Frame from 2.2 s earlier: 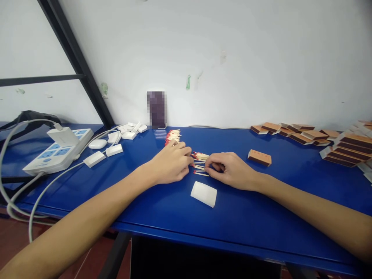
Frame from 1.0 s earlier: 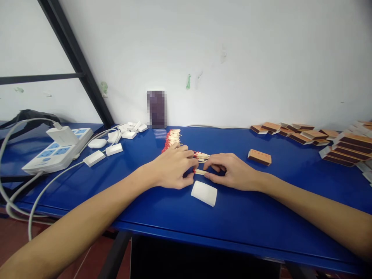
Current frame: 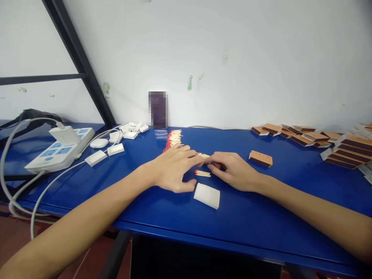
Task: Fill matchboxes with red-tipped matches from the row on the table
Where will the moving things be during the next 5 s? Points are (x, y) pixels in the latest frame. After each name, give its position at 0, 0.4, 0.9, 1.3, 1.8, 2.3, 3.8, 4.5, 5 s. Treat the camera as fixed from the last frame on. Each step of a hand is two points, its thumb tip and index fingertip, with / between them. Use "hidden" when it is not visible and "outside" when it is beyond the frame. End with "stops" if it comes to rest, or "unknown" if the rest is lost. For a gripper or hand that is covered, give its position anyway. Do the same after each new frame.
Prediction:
left hand: (195, 179)/(198, 168) (192, 165)/(192, 160) (190, 167)/(191, 161) (193, 170)/(196, 163) (192, 169)/(196, 166) (189, 164)/(194, 159) (190, 166)/(197, 162) stops

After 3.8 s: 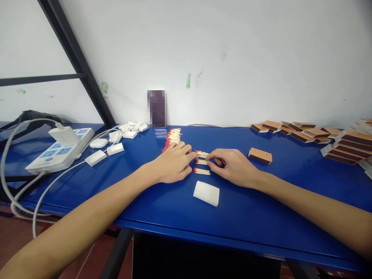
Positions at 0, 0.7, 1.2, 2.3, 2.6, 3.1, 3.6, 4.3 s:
left hand: (190, 164)/(196, 160) (190, 165)/(197, 161) (191, 165)/(195, 161) (201, 180)/(199, 171) (203, 199)/(194, 182) (203, 202)/(197, 184) (196, 164)/(197, 163) (193, 163)/(197, 156)

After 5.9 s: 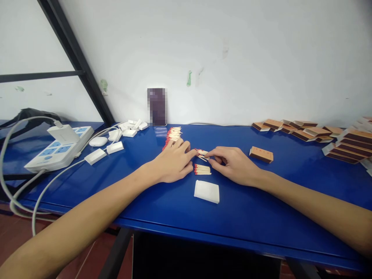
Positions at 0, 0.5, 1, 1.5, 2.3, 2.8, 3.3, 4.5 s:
left hand: (192, 162)/(196, 155) (195, 160)/(196, 156) (202, 153)/(198, 152) (201, 156)/(202, 157) (199, 147)/(208, 147) (198, 161)/(199, 162) (199, 160)/(195, 158) (194, 155)/(205, 159)

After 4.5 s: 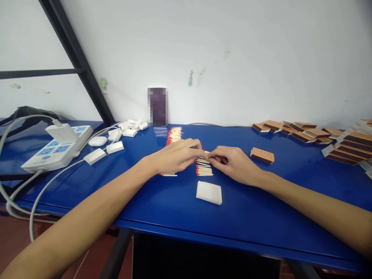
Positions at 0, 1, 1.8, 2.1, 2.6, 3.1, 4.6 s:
left hand: (195, 155)/(207, 159) (197, 161)/(198, 158) (199, 160)/(198, 159) (199, 160)/(196, 160) (198, 160)/(198, 159) (193, 157)/(196, 158) (194, 157)/(195, 156)

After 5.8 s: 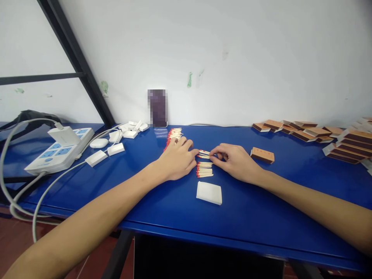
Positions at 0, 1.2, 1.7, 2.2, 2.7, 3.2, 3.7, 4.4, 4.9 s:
pinch of a few red-tipped matches: hidden hidden (205, 152) (204, 152) (203, 153) (202, 153) (203, 154) (205, 154) (226, 181)
single red-tipped match: hidden hidden hidden (170, 177) (169, 177) (169, 177) (170, 179) (171, 186) (172, 187)
left hand: (196, 158)/(198, 152) (198, 162)/(197, 160) (194, 155)/(196, 148) (167, 176)/(168, 175) (154, 184)/(163, 176) (156, 183)/(163, 180) (165, 178)/(166, 171) (163, 181)/(162, 185) (196, 207)/(200, 196)
right hand: (212, 156)/(210, 158) (212, 158)/(210, 163) (215, 153)/(214, 156) (213, 151)/(213, 154) (203, 154)/(206, 154) (203, 152)/(203, 154) (205, 153)/(205, 157) (207, 152)/(206, 157) (230, 180)/(230, 187)

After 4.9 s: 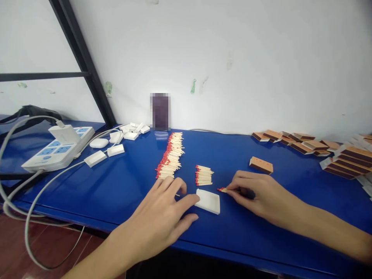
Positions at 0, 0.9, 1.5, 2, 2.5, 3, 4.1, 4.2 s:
white matchbox tray: (208, 201) (203, 216) stops
small batch of red-tipped matches: (204, 175) (204, 175) (204, 175) (203, 177) (203, 179) (203, 177) (202, 177) (202, 183)
pinch of a few red-tipped matches: (225, 190) (203, 191) (204, 192) (201, 188) (201, 191) hidden hidden hidden
single red-tipped match: (171, 193) (173, 194) (173, 193) (193, 195) (184, 194) (174, 192) stops
left hand: (194, 215)/(198, 204) (163, 189)/(167, 183) (166, 190)/(170, 191) (185, 194)/(194, 199) (176, 191)/(203, 183) (168, 192)/(168, 181) (159, 190)/(157, 180) (157, 190)/(156, 179)
right hand: (229, 189)/(229, 196) (213, 191)/(205, 195) (217, 195)/(211, 199) (209, 190)/(205, 194) (209, 189)/(203, 190) (209, 184)/(206, 189) (205, 185)/(199, 185) (191, 189)/(184, 182)

